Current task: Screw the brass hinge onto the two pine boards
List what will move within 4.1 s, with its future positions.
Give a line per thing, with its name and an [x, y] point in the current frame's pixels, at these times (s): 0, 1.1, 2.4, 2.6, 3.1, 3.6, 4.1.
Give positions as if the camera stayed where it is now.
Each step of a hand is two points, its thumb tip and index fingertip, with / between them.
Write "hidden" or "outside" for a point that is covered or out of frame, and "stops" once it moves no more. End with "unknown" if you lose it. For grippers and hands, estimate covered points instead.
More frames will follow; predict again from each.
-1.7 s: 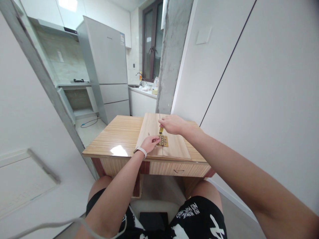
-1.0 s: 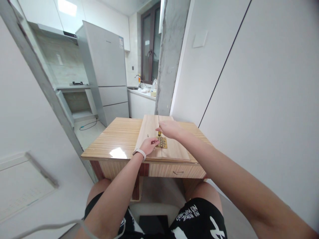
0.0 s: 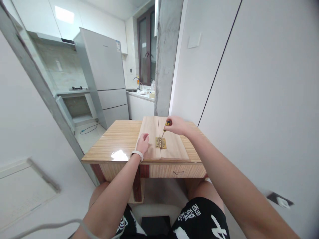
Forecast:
yellow and black screwdriver: [166, 127] [189, 140] [183, 151] stops
left hand: [148, 137]/[148, 135] [144, 138]/[146, 137] [159, 144]/[159, 146] [158, 144]/[159, 146] [165, 144]/[167, 145] [165, 144]/[166, 147] [166, 144]/[168, 144]
right hand: [166, 128]/[167, 127] [186, 139]/[187, 140] [178, 150]/[185, 152] stops

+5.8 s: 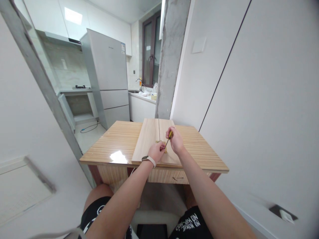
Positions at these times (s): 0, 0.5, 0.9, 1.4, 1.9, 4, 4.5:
left hand: [165, 151]/[166, 148] [165, 151]/[166, 148] [165, 151]/[166, 149] [165, 151]/[166, 149] [166, 149]/[165, 141] [171, 135]/[171, 129] [171, 134]/[172, 129]
right hand: [172, 126]/[170, 133] [169, 126]/[168, 132] [168, 128]/[170, 134] [166, 128]/[163, 127] [165, 130]/[168, 131] unknown

